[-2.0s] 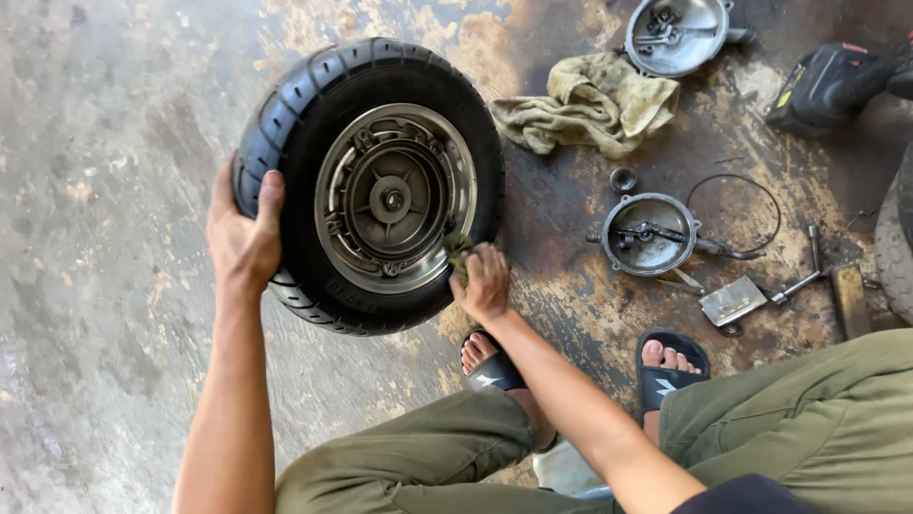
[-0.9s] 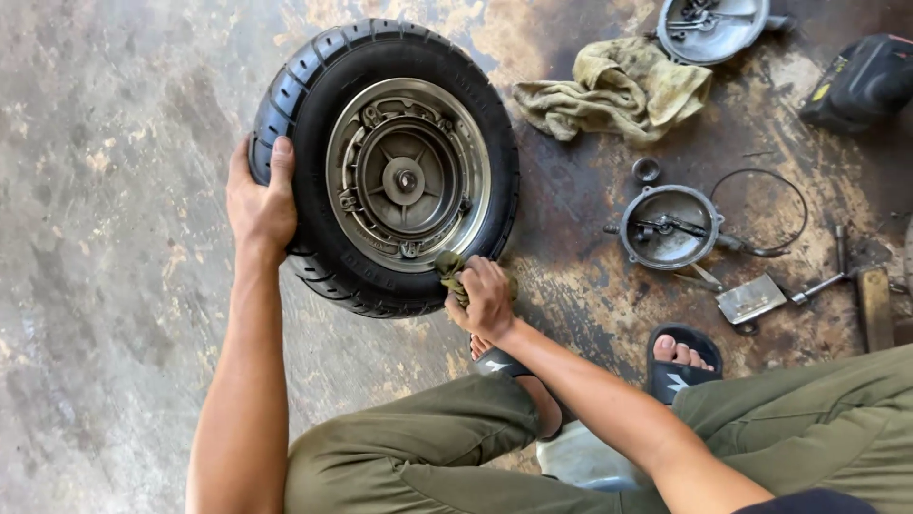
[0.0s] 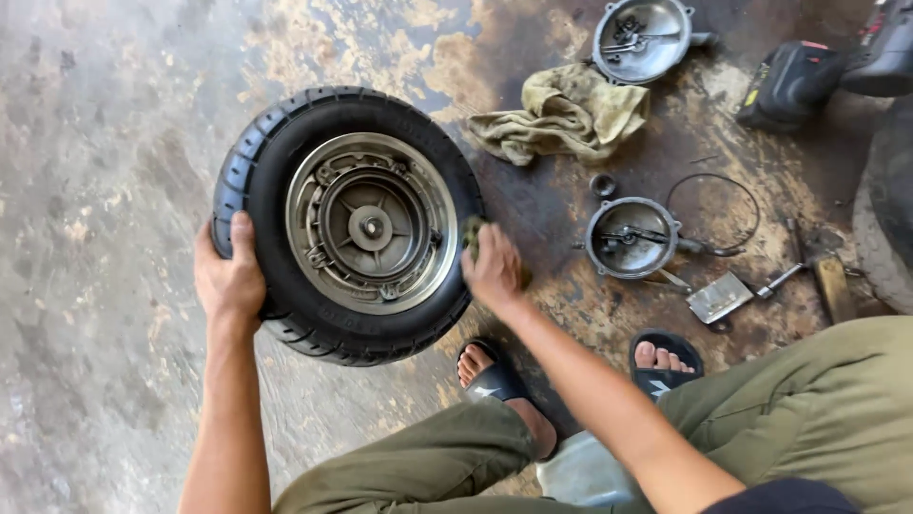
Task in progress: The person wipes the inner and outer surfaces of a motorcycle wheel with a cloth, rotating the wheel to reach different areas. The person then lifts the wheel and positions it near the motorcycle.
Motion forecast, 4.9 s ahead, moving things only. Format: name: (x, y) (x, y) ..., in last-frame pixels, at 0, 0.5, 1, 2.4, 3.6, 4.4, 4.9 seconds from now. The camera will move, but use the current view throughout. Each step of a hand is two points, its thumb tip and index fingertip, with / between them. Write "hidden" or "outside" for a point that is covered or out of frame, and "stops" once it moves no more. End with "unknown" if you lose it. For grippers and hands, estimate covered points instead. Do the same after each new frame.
motorcycle wheel with black tire: (354, 226) (352, 221) (365, 241) (391, 261) (422, 223) (455, 181) (418, 184)
dark olive green rag: (472, 234) (462, 159) (494, 247) (537, 179) (575, 138) (586, 134) (570, 123)
left hand: (241, 215)/(218, 217) (239, 217)/(215, 213) (313, 239)/(231, 203) (307, 272)/(273, 263) (354, 215)/(321, 145) (381, 112)/(377, 87) (344, 122)/(334, 105)
right hand: (468, 245)/(480, 227) (457, 167)/(470, 158) (490, 261)/(498, 260) (525, 119)/(544, 108) (569, 90)/(570, 100) (551, 119)/(596, 96) (546, 94)/(572, 79)

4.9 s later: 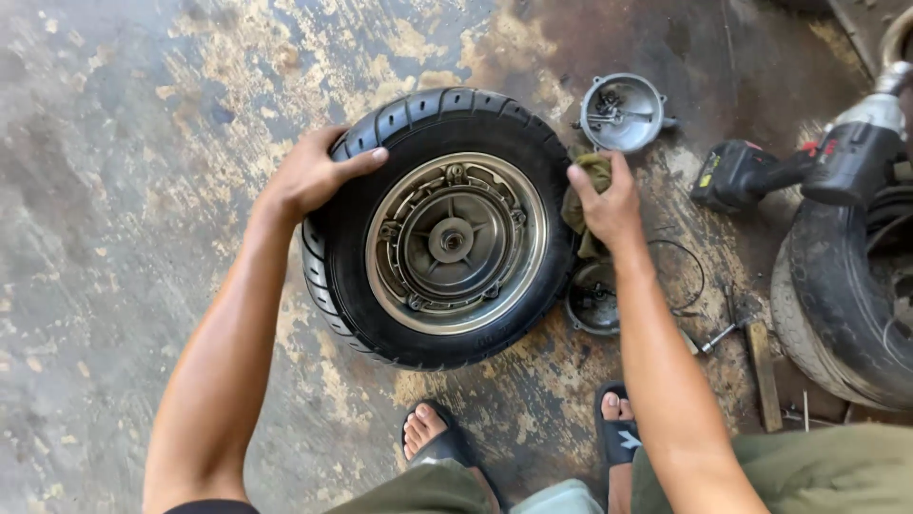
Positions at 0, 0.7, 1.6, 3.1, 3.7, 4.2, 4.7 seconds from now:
motorcycle wheel with black tire: (439, 231) (457, 247) (433, 257) (430, 275) (435, 265) (435, 266) (426, 250)
dark olive green rag: (583, 200) (659, 216) (622, 161) (607, 182) (613, 188) (599, 181) (559, 184)
left hand: (392, 161)/(364, 138) (418, 200)/(361, 159) (416, 216)/(334, 178) (386, 225)/(328, 197) (401, 209)/(343, 179) (402, 206)/(343, 180) (372, 186)/(318, 163)
right hand: (569, 171)/(588, 162) (601, 184)/(613, 175) (482, 165)/(499, 161) (493, 181)/(502, 181) (505, 191)/(515, 191) (496, 189)/(507, 191) (486, 190)/(517, 177)

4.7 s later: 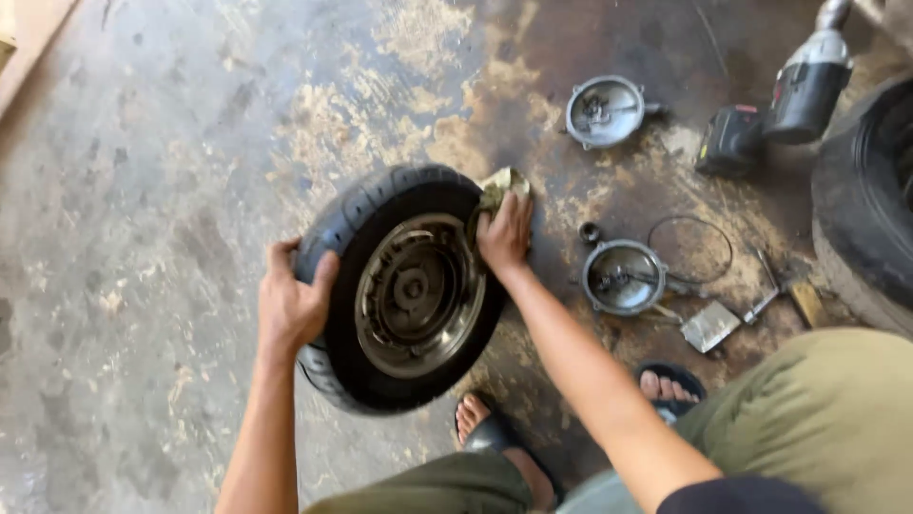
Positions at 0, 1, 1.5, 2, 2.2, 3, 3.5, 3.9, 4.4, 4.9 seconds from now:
motorcycle wheel with black tire: (404, 288) (369, 286) (361, 296) (367, 301) (372, 296) (375, 294) (370, 294) (372, 281) (375, 280) (369, 257)
stained beige cloth: (509, 183) (438, 133) (251, 220) (205, 260) (265, 263) (310, 297) (358, 254) (225, 350) (270, 342) (364, 291)
left hand: (333, 250)/(298, 242) (276, 272)/(260, 271) (282, 271)/(276, 247) (289, 266)/(276, 245) (285, 266)/(272, 244) (288, 255)/(279, 241) (282, 257)/(275, 243) (302, 261)/(278, 251) (295, 254)/(281, 247) (292, 240)/(287, 233)
right hand: (486, 211)/(509, 191) (508, 133)/(507, 116) (392, 187)/(400, 121) (347, 240)/(332, 191) (352, 241)/(338, 199) (341, 303)/(350, 241) (473, 157)/(458, 144) (451, 191)/(425, 189) (484, 165)/(480, 166) (400, 312)/(397, 288)

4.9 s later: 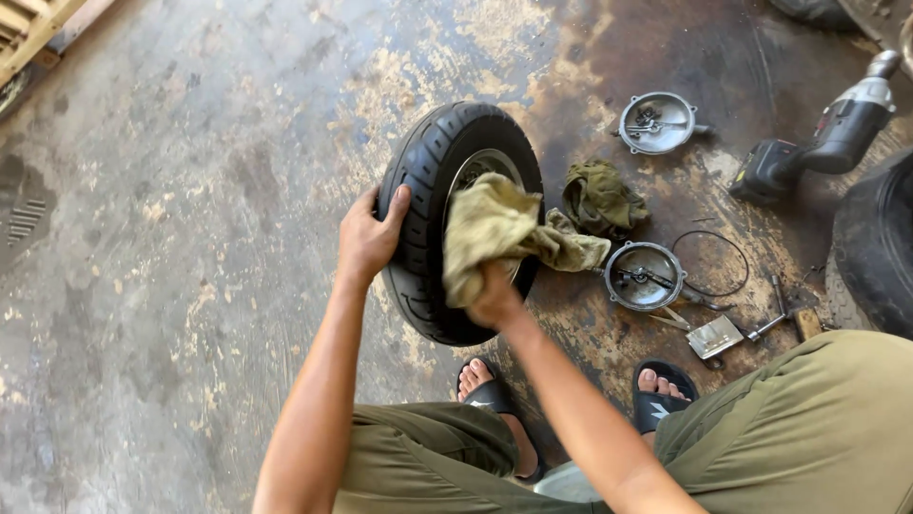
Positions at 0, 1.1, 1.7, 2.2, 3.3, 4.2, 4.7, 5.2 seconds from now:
motorcycle wheel with black tire: (459, 223) (445, 245) (452, 223) (457, 231) (470, 253) (449, 254) (448, 248) (457, 247)
stained beige cloth: (499, 233) (483, 209) (474, 263) (481, 248) (515, 306) (546, 286) (545, 280) (544, 300)
left hand: (406, 187)/(387, 185) (410, 220)/(383, 201) (401, 210)/(379, 197) (398, 213)/(381, 196) (390, 229)/(381, 218) (376, 247)/(353, 247) (374, 247)/(353, 248) (396, 244)/(361, 238)
right hand: (460, 285)/(461, 264) (456, 223)/(444, 220) (418, 309)/(431, 307) (431, 306)/(440, 287) (480, 363)/(483, 359) (515, 324)/(524, 288) (522, 329)/(520, 304) (533, 347)/(537, 288)

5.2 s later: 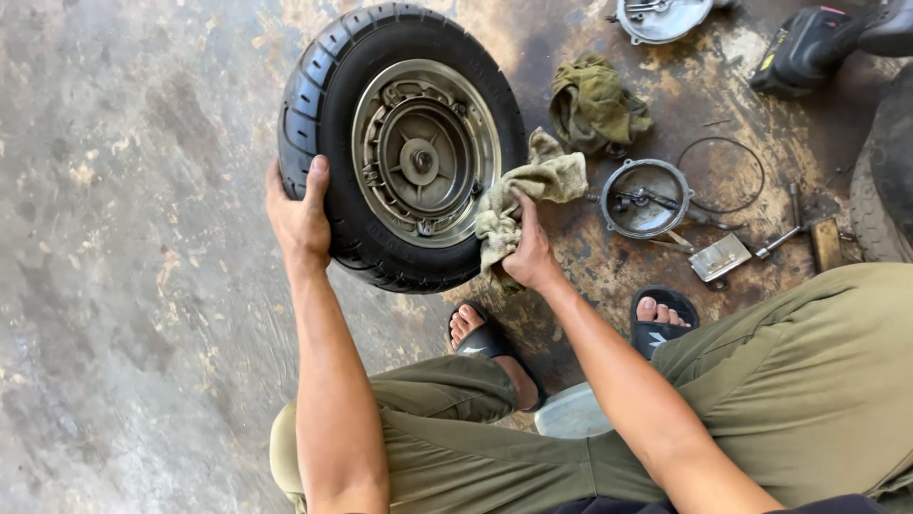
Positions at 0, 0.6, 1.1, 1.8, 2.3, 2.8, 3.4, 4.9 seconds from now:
motorcycle wheel with black tire: (404, 150) (409, 154) (405, 155) (396, 143) (387, 140) (392, 145) (386, 145) (399, 137)
stained beige cloth: (519, 200) (478, 234) (493, 224) (442, 226) (456, 212) (453, 209) (428, 204) (470, 167)
left hand: (323, 157)/(286, 150) (337, 155)/(294, 153) (325, 159)/(287, 156) (309, 148)/(281, 155) (308, 129)/(287, 143) (312, 128)/(286, 153) (320, 125)/(285, 146) (289, 113)/(304, 138)
right hand: (509, 254)/(511, 187) (435, 274)/(431, 264) (465, 278)/(479, 275) (418, 296)/(429, 262) (455, 266)/(460, 254) (429, 262)/(433, 218) (408, 230)/(405, 201) (465, 240)/(474, 204)

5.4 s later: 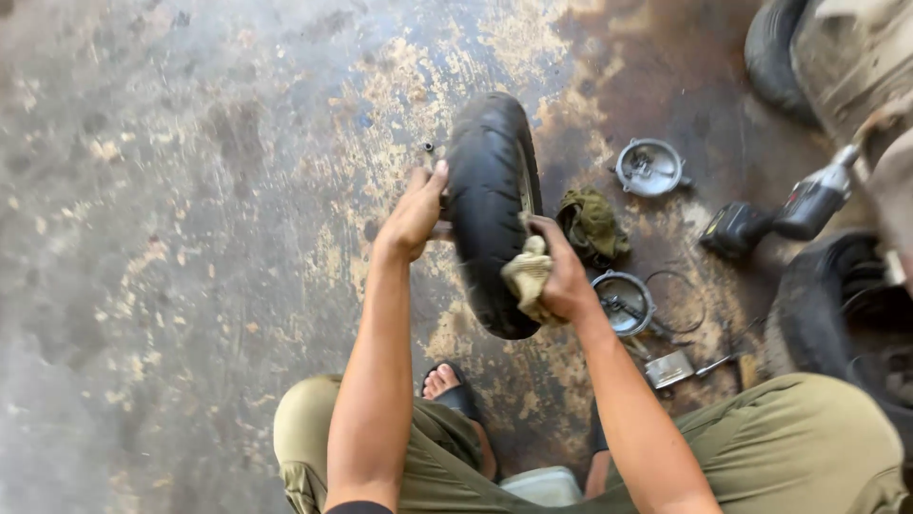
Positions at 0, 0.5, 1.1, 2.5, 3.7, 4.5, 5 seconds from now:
motorcycle wheel with black tire: (494, 214) (512, 219) (506, 215) (507, 213) (517, 202) (510, 215) (511, 223)
stained beige cloth: (529, 277) (562, 273) (541, 271) (505, 175) (544, 154) (543, 160) (530, 159)
left hand: (445, 158)/(447, 179) (460, 189)/(479, 175) (475, 185)/(475, 172) (449, 140)/(423, 163) (491, 171)/(424, 149) (480, 186)/(412, 172) (485, 196)/(420, 179)
right hand: (516, 273)/(523, 225) (543, 265)/(541, 219) (525, 259)/(536, 216) (481, 190)/(474, 162) (518, 149)/(516, 137) (526, 144)/(536, 127) (493, 160)/(501, 131)

